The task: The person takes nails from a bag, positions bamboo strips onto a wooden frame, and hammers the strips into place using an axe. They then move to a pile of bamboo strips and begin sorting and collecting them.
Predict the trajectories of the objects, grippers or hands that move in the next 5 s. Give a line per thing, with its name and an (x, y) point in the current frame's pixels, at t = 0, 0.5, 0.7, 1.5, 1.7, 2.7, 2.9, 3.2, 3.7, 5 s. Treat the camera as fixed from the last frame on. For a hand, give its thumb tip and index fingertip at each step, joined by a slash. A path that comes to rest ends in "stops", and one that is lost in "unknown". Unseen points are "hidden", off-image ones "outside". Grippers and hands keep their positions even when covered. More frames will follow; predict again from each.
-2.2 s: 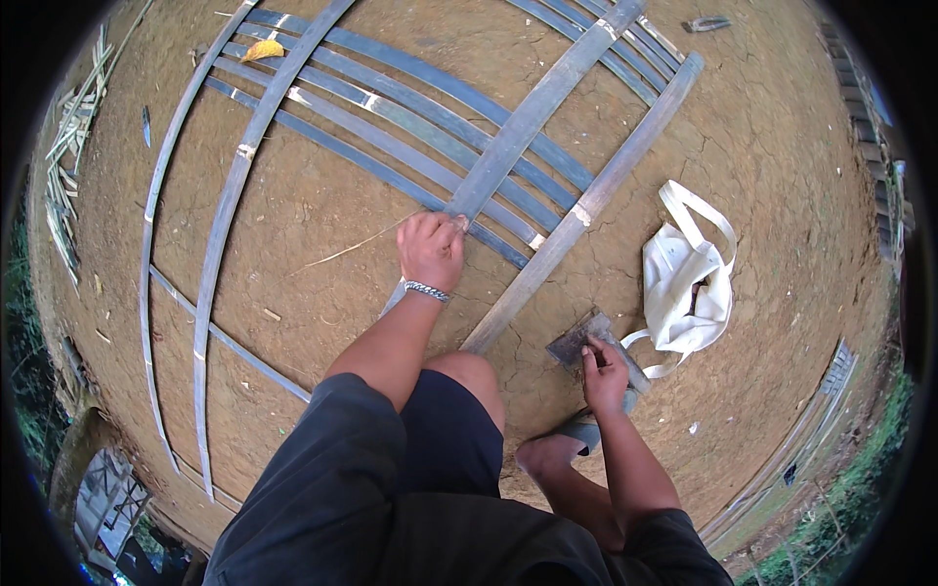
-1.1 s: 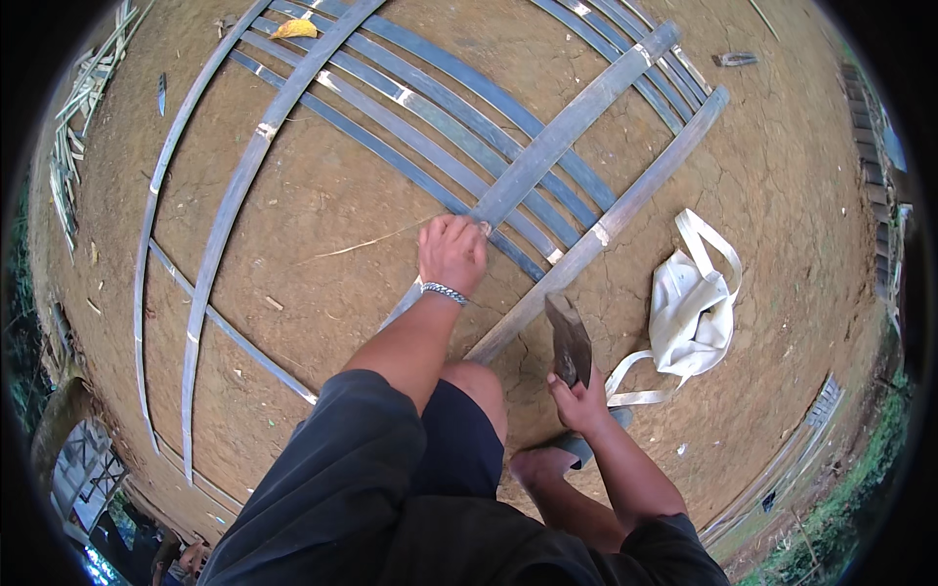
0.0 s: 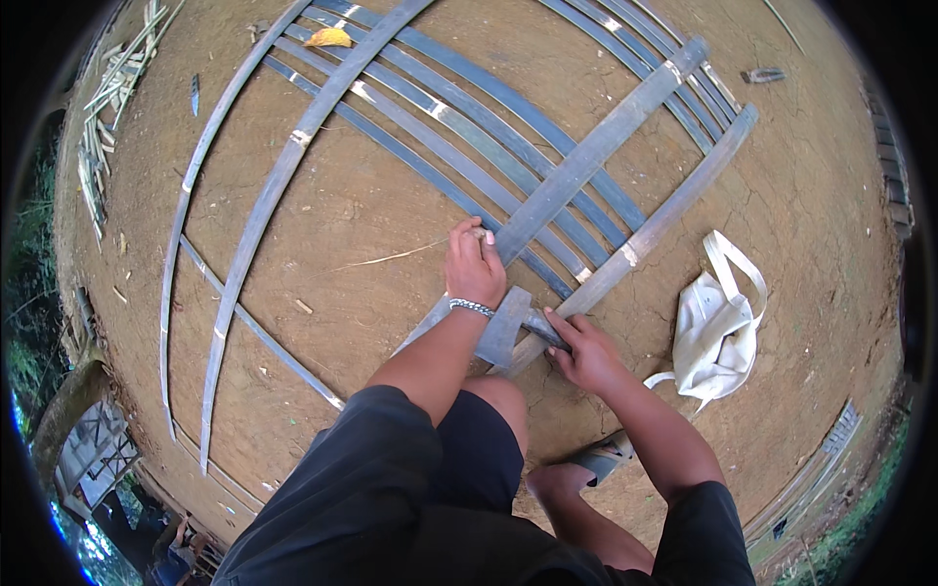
axe with dark handle: (536, 328) (533, 322) (530, 323) (506, 215) (368, 192) (380, 175) (382, 172) (386, 181) (386, 185) (562, 167)
left hand: (487, 237)/(482, 235) (489, 238)/(485, 236) (490, 238)/(486, 235) (503, 248)/(496, 237) (520, 253)/(512, 237) (519, 266)/(515, 246) (519, 267)/(515, 245) (520, 270)/(513, 247) (523, 271)/(515, 248) (503, 245)/(499, 241)
right hand: (556, 352)/(547, 311) (563, 346)/(546, 309) (557, 347)/(543, 310) (524, 257)/(524, 197) (404, 220)/(381, 179) (413, 206)/(394, 166) (412, 201)/(398, 166) (422, 206)/(401, 173) (423, 211)/(402, 177) (563, 200)/(581, 155)

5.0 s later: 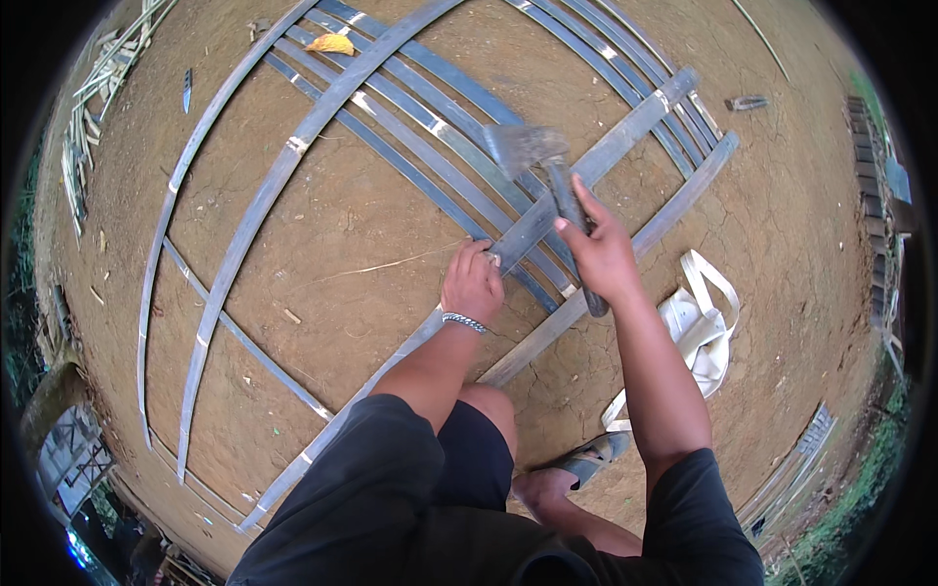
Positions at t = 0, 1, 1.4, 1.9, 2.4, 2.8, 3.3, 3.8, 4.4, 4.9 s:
axe with dark handle: (558, 190) (557, 348) (569, 357) (555, 366) (550, 336) (550, 320) (532, 293) (534, 303) (545, 299) (558, 326)
right hand: (558, 222)/(576, 179) (551, 375)/(571, 338) (564, 385)/(585, 351) (549, 391)/(569, 356) (533, 371)/(552, 325) (535, 350)/(554, 316) (532, 329)/(548, 287) (534, 336)/(548, 294) (531, 332)/(545, 294) (535, 339)/(548, 303)

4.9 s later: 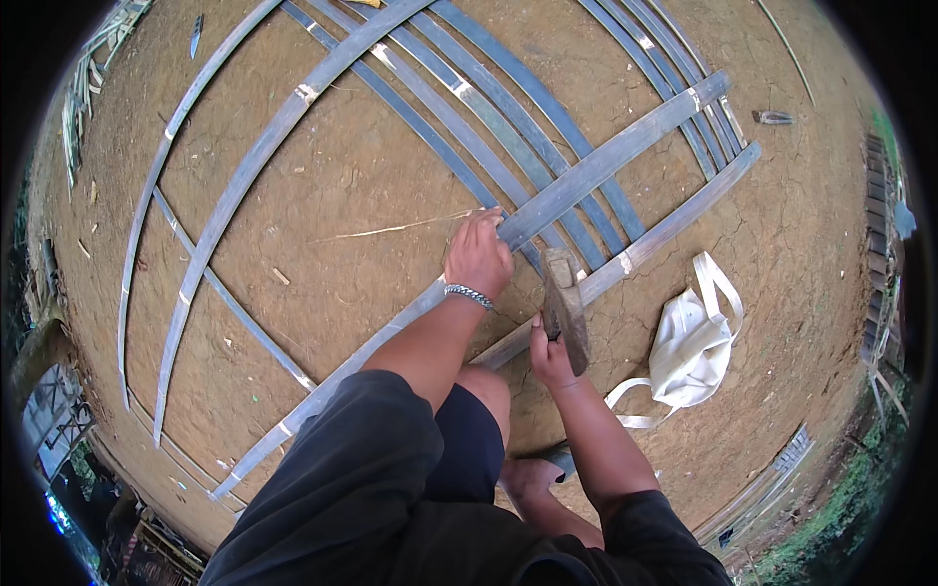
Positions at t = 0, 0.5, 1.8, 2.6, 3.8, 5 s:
axe with dark handle: (561, 311) (524, 279) (655, 433) (629, 425) (614, 550) (645, 529)
left hand: (492, 236)/(496, 220) (489, 239)/(492, 220) (479, 233)/(486, 212) (394, 372)/(379, 349) outside/(410, 583) outside/(393, 575)
right hand: (536, 322)/(554, 286) (526, 312)/(540, 271) (656, 456)/(664, 424) (625, 447)/(636, 415) (602, 570)/(611, 549) (635, 553)/(645, 524)

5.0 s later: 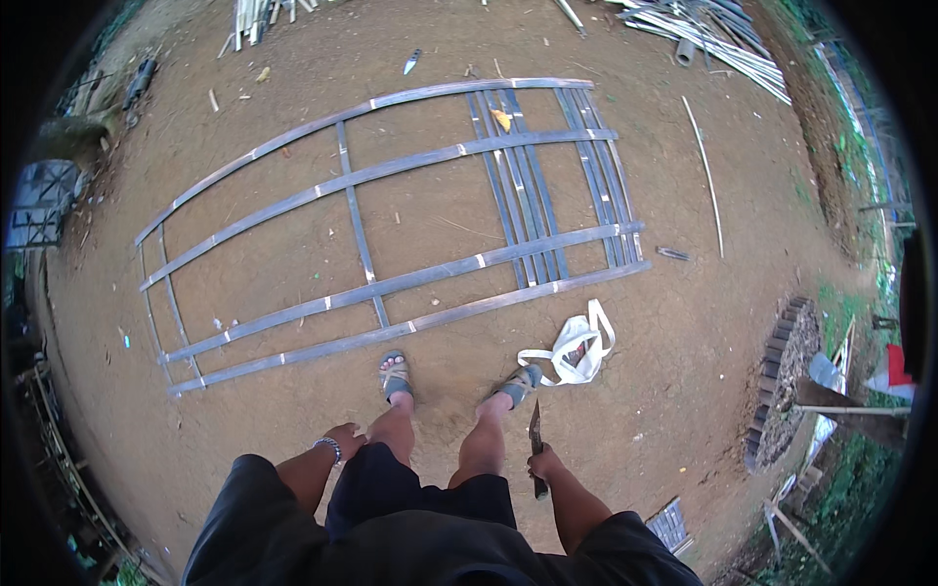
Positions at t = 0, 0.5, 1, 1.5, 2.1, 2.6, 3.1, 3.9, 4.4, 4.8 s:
axe with dark handle: (536, 445) (570, 396) (572, 413) (550, 389) (562, 324) (572, 337) (572, 337) hidden hidden hidden
left hand: (367, 437)/(354, 428) (476, 436)/(463, 429) (453, 460)/(436, 452) (447, 468)/(433, 461) (444, 472)/(432, 471) (437, 461)/(428, 460) (375, 476)/(370, 471) (246, 355)/(249, 352) (226, 219)/(232, 236) (247, 223)/(256, 238)
right hand: (529, 461)/(536, 446) (565, 420)/(578, 388) (572, 436)/(573, 419) (557, 415)/(562, 392) (570, 350)/(568, 329) (577, 420)/(580, 400) (557, 497)/(565, 476) (497, 319)/(498, 311) (485, 129)/(491, 126) (486, 103)/(480, 99)

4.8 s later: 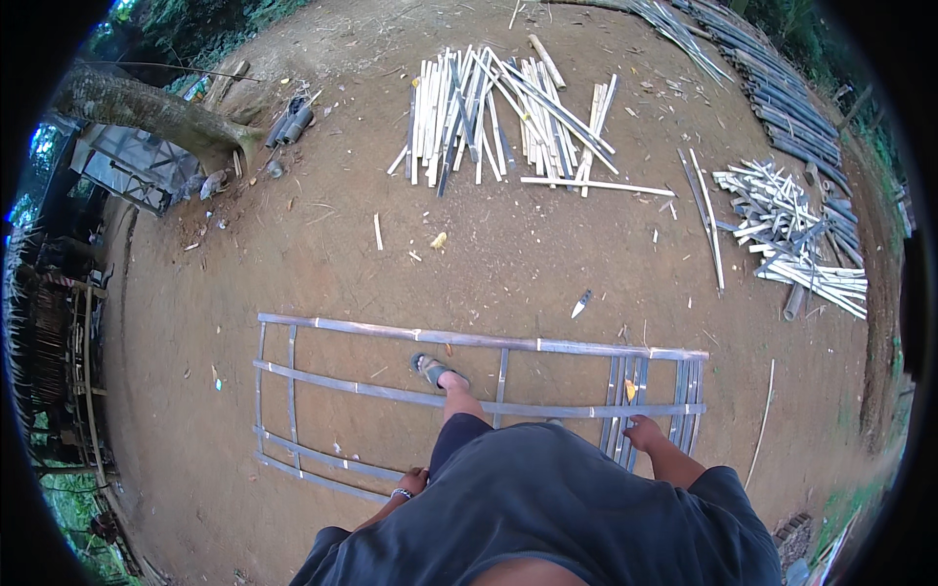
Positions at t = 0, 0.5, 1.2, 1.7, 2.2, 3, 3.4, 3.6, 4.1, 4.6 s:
dark green-tipped bamboo strip: (465, 114) (465, 114) (465, 114) (465, 114) (465, 114) (439, 93) (434, 77) stops
wide dark bamboo strip: hidden hidden hidden hidden (462, 105) (462, 105) (465, 109) (464, 108) (444, 87) (431, 92)
left hand: (427, 468)/(426, 471) (345, 359)/(344, 365) (350, 243)/(348, 254) (363, 185)/(360, 197) (361, 151)/(360, 157) (415, 144)/(417, 147) (419, 148)/(421, 153) (420, 148)/(422, 154) (429, 137)/(434, 145) (423, 139)/(426, 146)
right hand: (623, 436)/(620, 424) (487, 323)/(495, 306) (493, 188)/(500, 184) (494, 196)/(503, 198) (413, 144)/(422, 144) (469, 165)/(477, 163) (466, 151)/(476, 149) (461, 150)/(472, 153) (450, 129)/(449, 133) (418, 146)/(418, 149)

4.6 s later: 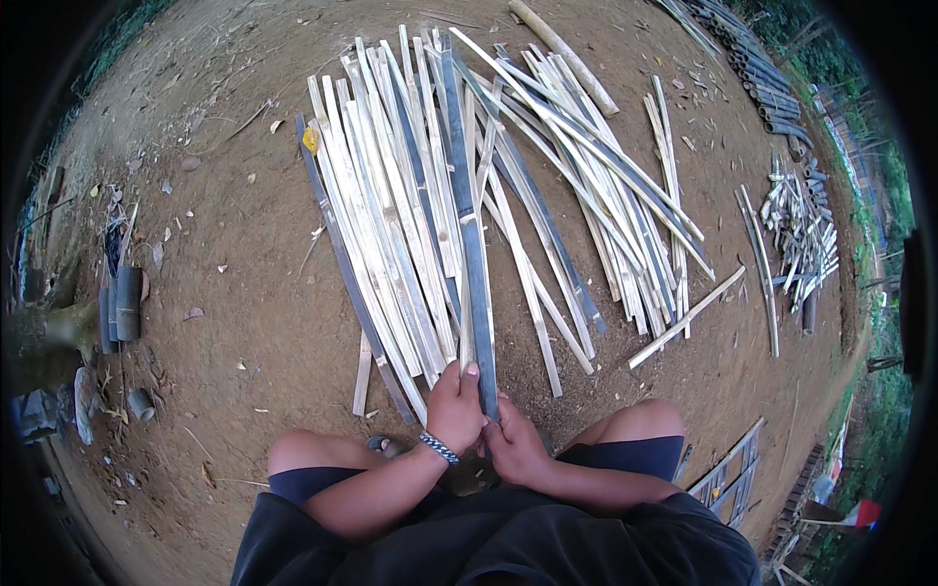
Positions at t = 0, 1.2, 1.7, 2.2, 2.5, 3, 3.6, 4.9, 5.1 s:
wide dark bamboo strip: (469, 223) (381, 264) (379, 258) (360, 250) (344, 260) (342, 268) (350, 266) (362, 278) (357, 282)
dark bamboo strip with pale underside: (462, 256) (367, 258) (365, 253) (349, 247) (333, 256) (332, 263) (344, 260) (350, 283) (347, 287)
left hand: (468, 366)/(476, 375) (423, 375)/(436, 369) (429, 380)/(438, 372) (410, 374)/(414, 364) (379, 383)/(383, 377) (391, 392)/(395, 385) (400, 383)/(404, 376) (404, 393)/(401, 384) (401, 394)/(400, 385)
right hand: (480, 414)/(477, 415) (440, 401)/(434, 400) (438, 395)/(430, 393) (431, 388)/(429, 397) (444, 348)/(451, 332) (465, 304)/(456, 268) (464, 311)/(470, 280) (436, 385)/(439, 369) (475, 351)/(480, 330)

